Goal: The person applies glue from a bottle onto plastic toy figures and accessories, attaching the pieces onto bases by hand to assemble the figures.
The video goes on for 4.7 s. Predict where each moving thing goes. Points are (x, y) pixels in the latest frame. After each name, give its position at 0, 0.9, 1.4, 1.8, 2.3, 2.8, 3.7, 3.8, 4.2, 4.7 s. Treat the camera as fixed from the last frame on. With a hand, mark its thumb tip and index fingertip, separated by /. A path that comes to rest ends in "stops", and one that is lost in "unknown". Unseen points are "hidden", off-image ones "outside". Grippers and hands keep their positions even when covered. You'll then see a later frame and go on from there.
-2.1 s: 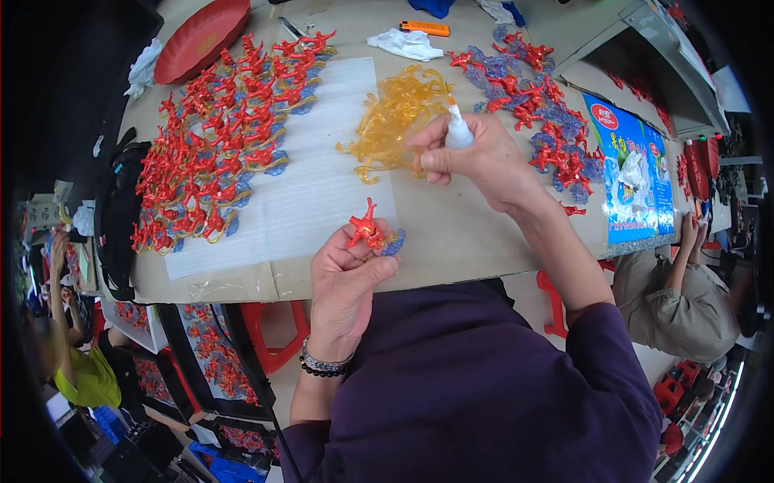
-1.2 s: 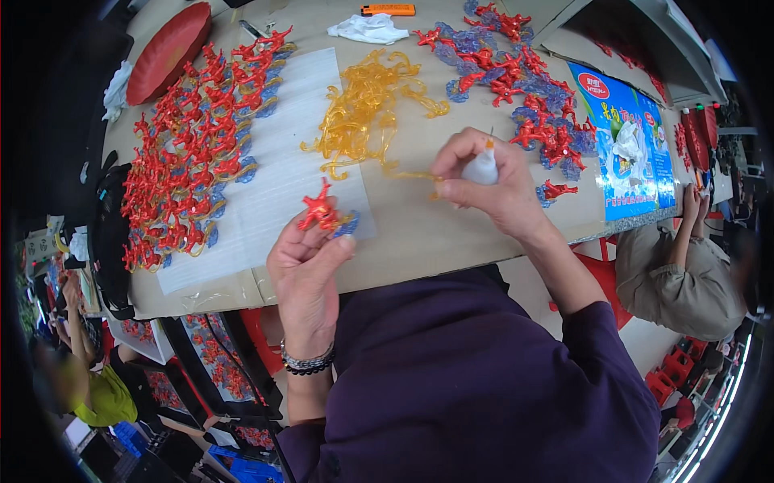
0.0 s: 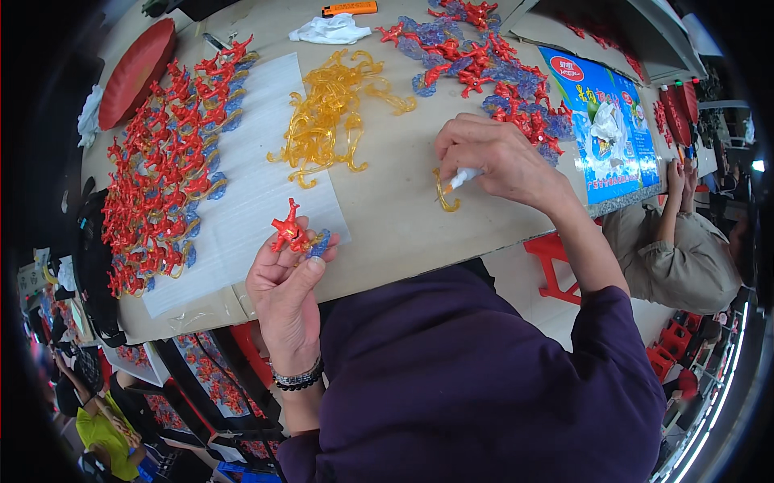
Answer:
red toy figure on blue base: (298, 234) (308, 243) (334, 243) (337, 242) (342, 235) (346, 231) (358, 234) (359, 233) (357, 236) (343, 227)
curved yellow plastic accessory: (441, 196) (375, 192) (338, 258) (342, 253) (342, 251) (343, 247) (355, 249) (354, 249) (351, 249) (339, 239)
white glue bottle with orange nozzle: (464, 176) (447, 170) (408, 213) (412, 212) (412, 208) (416, 240) (431, 267) (430, 267) (425, 280) (404, 280)
left hand: (313, 257)/(295, 219) (334, 270)/(299, 227) (359, 271)/(328, 231) (364, 266)/(331, 228) (368, 260)/(338, 222) (363, 261)/(349, 215) (348, 254)/(349, 217) (349, 254)/(352, 217) (345, 251)/(354, 228) (327, 243)/(347, 218)
right hand: (469, 168)/(455, 170) (415, 177)/(408, 172) (365, 237)/(364, 225) (368, 235)/(371, 225) (368, 234)/(371, 222) (373, 244)/(371, 217) (386, 241)/(386, 229) (385, 241)/(384, 229) (389, 252)/(383, 236) (378, 247)/(372, 230)

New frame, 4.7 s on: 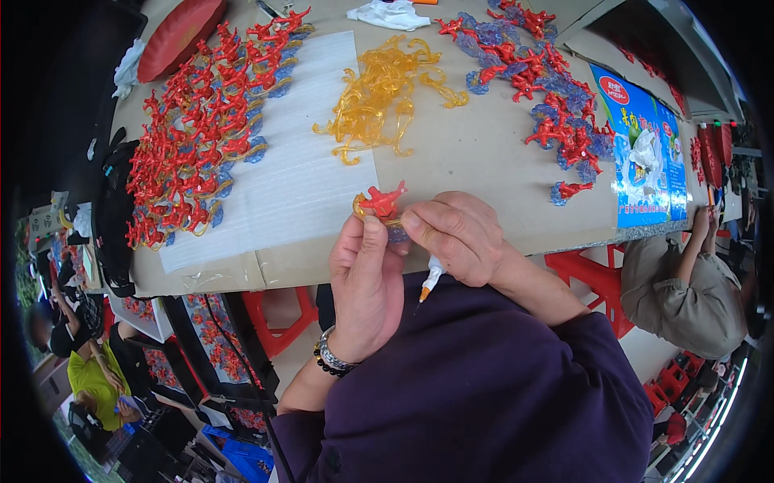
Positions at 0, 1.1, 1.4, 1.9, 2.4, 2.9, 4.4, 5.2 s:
red toy figure on blue base: (383, 208) (374, 201) (384, 199) (389, 199) (391, 200) (395, 201) (416, 204) (437, 218)
curved yellow plastic accessory: (377, 219) (380, 203) (389, 211) (396, 211) (399, 211) (399, 212) (399, 205) (416, 225)
white glue bottle with orange nozzle: (435, 269) (496, 196) (469, 194) (435, 204) (425, 204) (415, 208) (467, 208) (490, 238)
left hand: (364, 220)/(388, 199) (370, 210)/(359, 191) (372, 213)/(369, 191) (374, 214)/(374, 192) (376, 215)/(376, 191) (379, 218)/(380, 193) (401, 217)/(392, 195) (405, 223)/(393, 217)
right hand: (414, 233)/(413, 215) (483, 203)/(489, 158) (494, 208)/(477, 177) (466, 220)/(457, 199) (454, 225)/(437, 204) (451, 234)/(430, 213) (408, 232)/(416, 191) (426, 231)/(443, 204)

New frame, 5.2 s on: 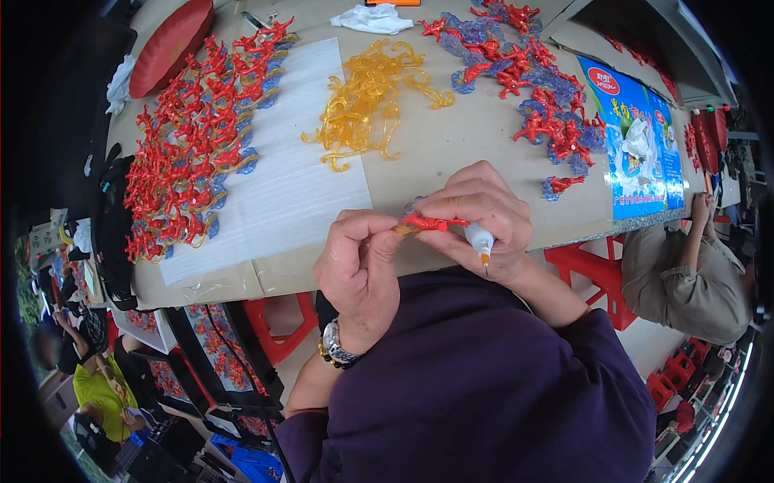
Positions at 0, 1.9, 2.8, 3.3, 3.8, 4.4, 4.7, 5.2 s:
red toy figure on blue base: (426, 221) (436, 240) (429, 234) (431, 237) (413, 220) (389, 214) (378, 219) (378, 224)
curved yellow plastic accessory: (405, 228) (427, 247) (417, 242) (420, 249) (394, 231) (376, 228) (369, 229) (369, 234)
white glue bottle with orange nozzle: (480, 238) (498, 271) (492, 255) (496, 254) (471, 218) (463, 218) (463, 227) (459, 226)
left hand: (395, 227)/(383, 222) (423, 245)/(414, 243) (420, 248)/(408, 237) (421, 259)/(406, 242) (396, 237)/(374, 203) (375, 235)/(377, 195) (359, 233)/(377, 204) (357, 232)/(380, 210)
right hand: (416, 234)/(430, 207) (441, 241)/(443, 234) (430, 236)/(439, 226) (431, 232)/(439, 228) (412, 237)/(415, 204) (409, 234)/(404, 188) (410, 244)/(414, 201) (404, 247)/(405, 198)

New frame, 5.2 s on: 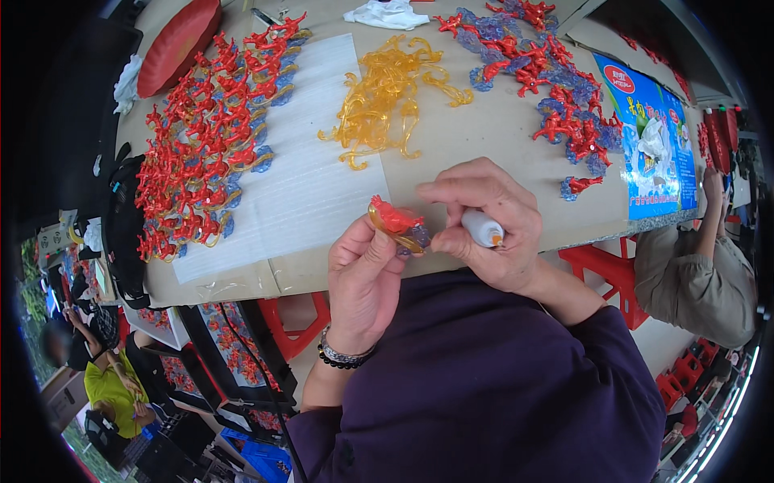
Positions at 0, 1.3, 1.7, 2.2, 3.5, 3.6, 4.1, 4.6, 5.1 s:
red toy figure on blue base: (399, 223) (379, 206) (382, 203) (396, 206) stops
curved yellow plastic accessory: (391, 234) (373, 217) (376, 215) (385, 219) stops
white glue bottle with orange nozzle: (483, 228) (504, 200) (477, 220) (446, 229) (479, 216) (474, 216) (461, 210) stops
left hand: (379, 232)/(401, 209) (368, 218)/(386, 199) (366, 219)/(385, 195) (393, 229)/(390, 195) (401, 228)/(393, 197) stops
right hand: (426, 248)/(428, 199) (482, 210)/(490, 167) (446, 234)/(452, 198) (419, 228)/(417, 206) (492, 220)/(478, 197) (488, 217)/(483, 198) (472, 216)/(470, 197) (471, 216)/(467, 198) (477, 213)/(468, 196)

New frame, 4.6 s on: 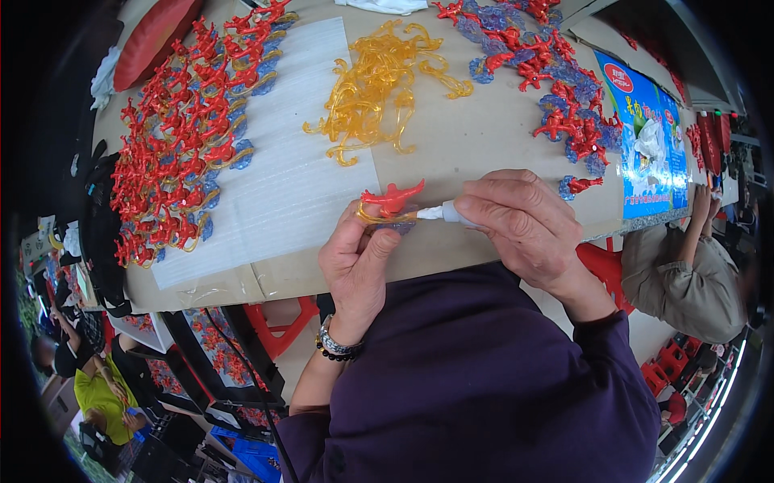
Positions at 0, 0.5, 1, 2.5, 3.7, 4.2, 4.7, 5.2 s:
red toy figure on blue base: (393, 204) (393, 204) (390, 203) (416, 225) (406, 203) (407, 208) (407, 210) (407, 215)
curved yellow plastic accessory: (382, 220) (382, 218) (384, 218) (405, 235) (391, 216) (391, 223) (390, 225) (386, 232)
white glue bottle with orange nozzle: (456, 213) (455, 212) (502, 191) (487, 228) (458, 236) (444, 261) (444, 262) (456, 256)
left hand: (396, 232)/(386, 196) (394, 234)/(383, 192) (384, 233)/(384, 198) (408, 245)/(409, 211) (405, 227)/(408, 203) (400, 235)/(401, 206) (398, 239)/(399, 210) (404, 239)/(398, 212)
right hand: (470, 219)/(468, 201) (477, 216)/(469, 199) (482, 204)/(495, 160) (430, 234)/(443, 218) (429, 223)/(431, 212) (424, 228)/(429, 221) (424, 231)/(431, 222) (426, 232)/(440, 227)

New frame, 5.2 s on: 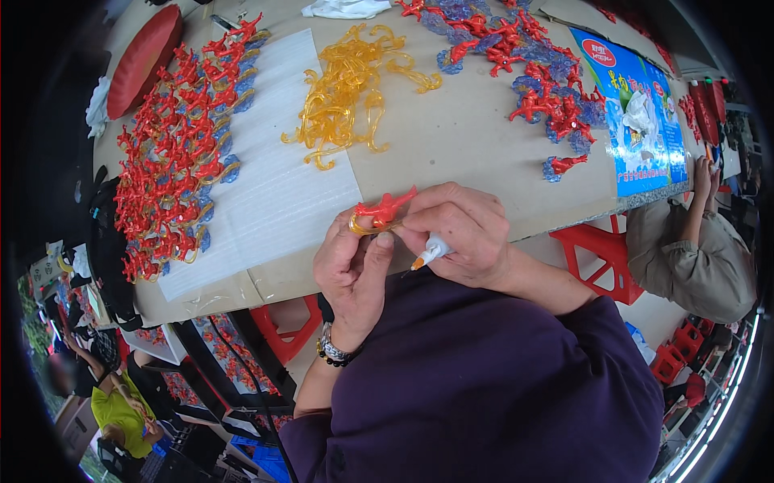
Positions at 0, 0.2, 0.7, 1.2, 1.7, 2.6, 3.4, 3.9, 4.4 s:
red toy figure on blue base: (385, 211) (385, 210) (385, 213) (383, 215) (379, 210) (337, 200) (360, 200) (370, 198) (393, 188)
curved yellow plastic accessory: (366, 229) (366, 229) (366, 229) (364, 227) (363, 221) (338, 213) (358, 213) (370, 211) (399, 199)
white glue bottle with orange nozzle: (435, 248) (441, 241) (448, 224) (444, 235) (443, 233) (464, 197) (421, 247) (428, 238) (452, 218)
left hand: (386, 235)/(377, 210) (385, 236)/(377, 210) (384, 235)/(378, 216) (382, 236)/(376, 209) (369, 227)/(371, 201) (321, 216)/(340, 190) (349, 220)/(368, 202) (361, 218)/(376, 202) (388, 201)/(396, 192)
right hand: (405, 226)/(415, 220) (403, 226)/(420, 218) (406, 222)/(401, 184) (404, 222)/(402, 195) (402, 228)/(401, 190) (428, 198)/(426, 155) (379, 238)/(366, 204) (391, 223)/(374, 201) (414, 203)/(402, 190)

